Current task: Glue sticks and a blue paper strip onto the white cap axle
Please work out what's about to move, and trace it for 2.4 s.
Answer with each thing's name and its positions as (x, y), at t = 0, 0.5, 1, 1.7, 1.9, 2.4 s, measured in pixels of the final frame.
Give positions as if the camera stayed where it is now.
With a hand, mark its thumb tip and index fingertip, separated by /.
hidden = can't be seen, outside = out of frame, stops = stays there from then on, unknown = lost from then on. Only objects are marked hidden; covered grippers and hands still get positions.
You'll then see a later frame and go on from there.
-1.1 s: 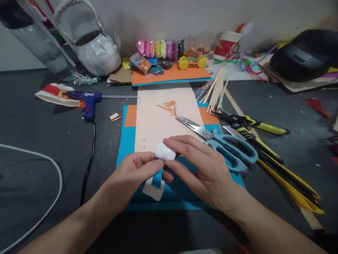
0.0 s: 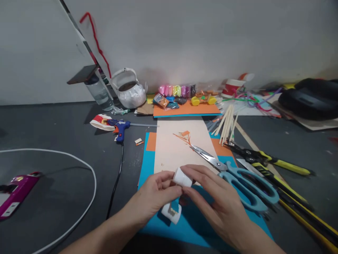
white cap axle with blue paper strip: (176, 195) (156, 175) (126, 148) (118, 147) (135, 156) (175, 197)
small flat wooden stick piece: (138, 141) (138, 141) hidden hidden hidden (195, 179)
left hand: (187, 188)/(189, 184) (158, 159)/(160, 154) (117, 136)/(125, 129) (108, 135)/(115, 130) (132, 142)/(137, 139) (181, 179)/(182, 178)
right hand: (186, 186)/(180, 172) (204, 167)/(194, 160) (137, 142)/(140, 139) (142, 135)/(142, 135) (164, 144)/(162, 146) (198, 178)/(192, 180)

